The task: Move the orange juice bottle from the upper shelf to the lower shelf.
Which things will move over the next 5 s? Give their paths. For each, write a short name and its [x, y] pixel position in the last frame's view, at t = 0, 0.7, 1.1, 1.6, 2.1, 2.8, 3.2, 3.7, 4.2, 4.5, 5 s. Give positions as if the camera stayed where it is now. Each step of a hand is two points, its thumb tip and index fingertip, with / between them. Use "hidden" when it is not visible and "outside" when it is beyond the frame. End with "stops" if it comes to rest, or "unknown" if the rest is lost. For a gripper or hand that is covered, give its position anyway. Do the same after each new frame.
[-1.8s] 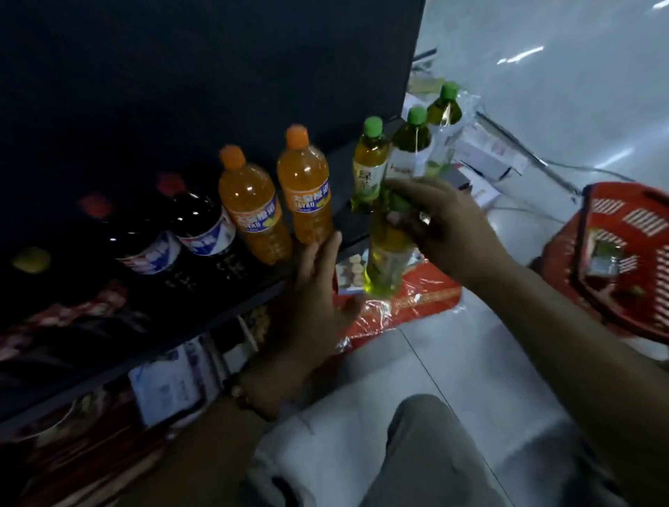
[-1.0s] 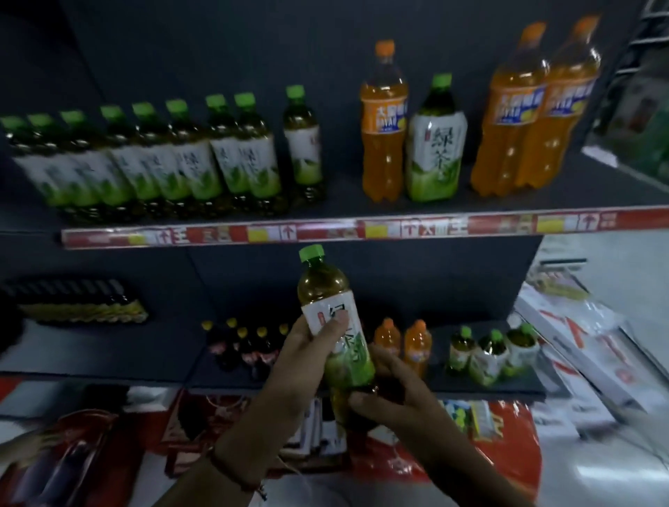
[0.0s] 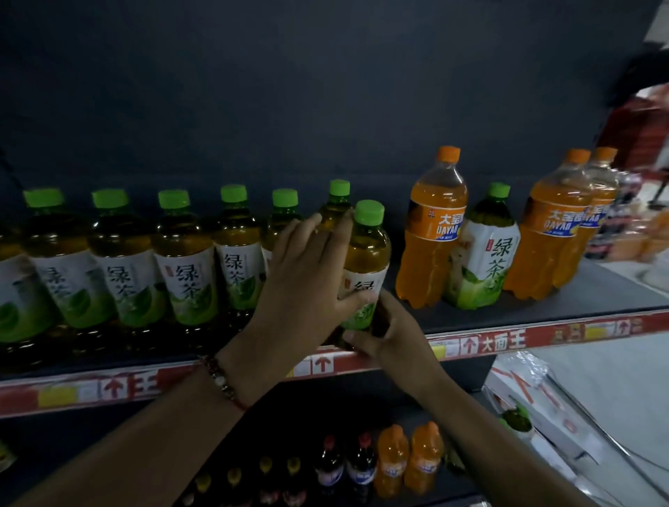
slim green tea bottle: [362, 274] [358, 254] [329, 239] stops
slim green tea bottle: [469, 445] [469, 445] [469, 445] [469, 445] [466, 447] outside outside outside [440, 422] [416, 290] [389, 257]
left hand: [378, 295]/[342, 216] [355, 292]/[355, 248] [438, 441]/[432, 418] [456, 485]/[456, 446] [454, 476]/[450, 437] outside outside outside [469, 460]/[462, 426] [456, 320]/[414, 242] [412, 277]/[375, 221]
right hand: [344, 336]/[353, 287] [353, 319]/[355, 277] [450, 433]/[443, 391] [499, 476]/[491, 437] [475, 436]/[468, 424] outside/[542, 491] outside outside outside/[481, 479] [425, 372]/[434, 316] [393, 318]/[400, 278]

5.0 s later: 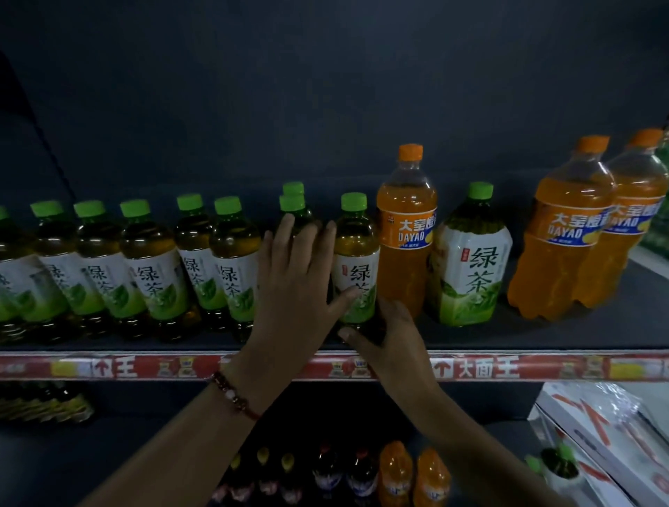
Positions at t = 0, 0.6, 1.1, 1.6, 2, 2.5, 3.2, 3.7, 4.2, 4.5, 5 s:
orange juice bottle: [405, 235] [405, 235] [405, 235] [405, 235] [408, 241] [418, 255] outside outside outside outside outside
left hand: [358, 287]/[321, 227] [364, 298]/[351, 226] [365, 300]/[351, 227] [366, 301]/[351, 229] [364, 300]/[351, 228] [373, 301]/[352, 227] outside/[317, 506] outside outside outside outside
right hand: [342, 329]/[362, 287] [348, 340]/[360, 295] [377, 282]/[370, 207] [365, 175]/[372, 108] [397, 160]/[391, 143] [405, 175]/[405, 147] outside/[296, 440] outside outside outside outside

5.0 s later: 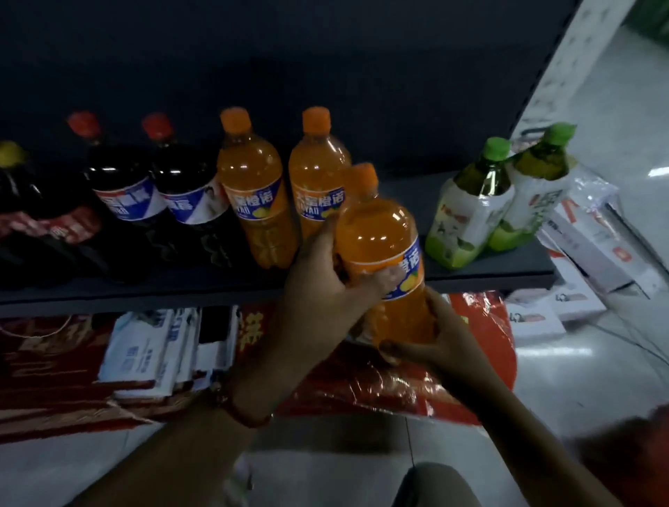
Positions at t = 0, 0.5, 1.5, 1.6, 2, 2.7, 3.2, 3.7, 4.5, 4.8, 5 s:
orange juice bottle: [383, 261] [396, 209] [382, 185] [381, 186] [378, 177] stops
wide green tea bottle: [468, 207] [468, 207] [468, 207] [468, 207] [468, 207] [479, 271] hidden hidden hidden hidden hidden
left hand: [404, 268]/[361, 213] [416, 226]/[375, 135] [389, 189]/[361, 122] [382, 194]/[366, 127] [383, 217]/[388, 160] [529, 313]/[467, 205] unknown
right hand: [381, 347]/[406, 282] [368, 275]/[387, 228] [355, 245]/[375, 210] [369, 245]/[384, 205] [474, 176]/[491, 114] [518, 203]/[515, 168] unknown

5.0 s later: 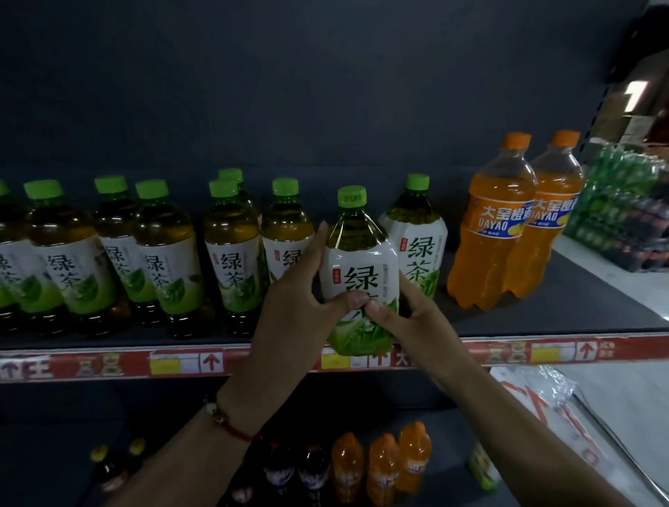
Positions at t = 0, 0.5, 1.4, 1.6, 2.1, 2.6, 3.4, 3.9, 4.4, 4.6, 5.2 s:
wide green tea bottle: [360, 274] [357, 264] [354, 256] [344, 257] stops
orange juice bottle: [492, 225] [492, 225] [492, 225] [492, 225] [492, 225] [488, 230] [606, 376] outside outside outside outside
left hand: [366, 295]/[322, 217] [369, 271]/[323, 204] [358, 289]/[348, 230] [394, 276]/[393, 214] [438, 261]/[438, 208] [440, 264]/[435, 209] outside/[581, 300] unknown
right hand: [368, 306]/[366, 266] [367, 297]/[370, 265] [381, 318]/[380, 266] [423, 290]/[416, 237] [500, 168]/[498, 135] [487, 147]/[502, 132] outside/[668, 212] unknown

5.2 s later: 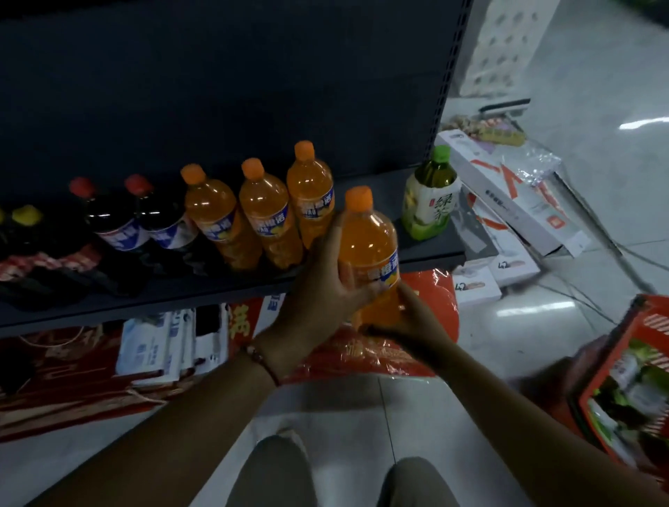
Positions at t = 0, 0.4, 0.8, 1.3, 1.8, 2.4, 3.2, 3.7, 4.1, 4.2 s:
orange juice bottle: [369, 261] [368, 220] [361, 198] [358, 193] stops
wide green tea bottle: [430, 194] [430, 194] [430, 194] [430, 194] [429, 202] [538, 308] hidden hidden hidden hidden
left hand: [390, 281]/[348, 203] [378, 239]/[348, 174] [369, 211]/[354, 157] [366, 206]/[363, 162] [370, 214]/[366, 166] outside/[613, 174] unknown
right hand: [364, 330]/[374, 281] [352, 267]/[366, 233] [346, 240]/[361, 212] [393, 213]/[401, 175] [435, 168]/[441, 154] outside unknown

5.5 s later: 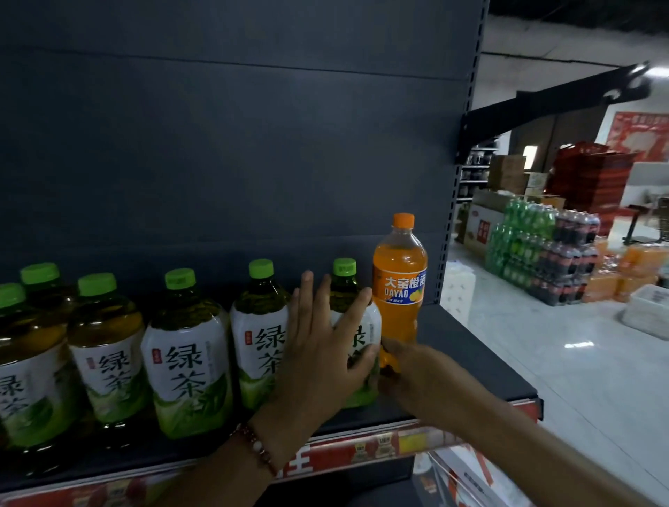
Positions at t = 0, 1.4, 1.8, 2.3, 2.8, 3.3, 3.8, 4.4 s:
wide green tea bottle: [352, 335] [359, 317] [359, 317] [359, 317] [359, 317] hidden hidden hidden
orange juice bottle: [398, 291] [417, 308] [417, 447] outside outside outside outside outside
left hand: [376, 342]/[362, 284] [377, 342]/[362, 283] outside/[378, 443] outside outside outside outside outside
right hand: [375, 376]/[369, 354] [409, 230]/[412, 239] [391, 382]/[386, 383] outside outside outside outside outside

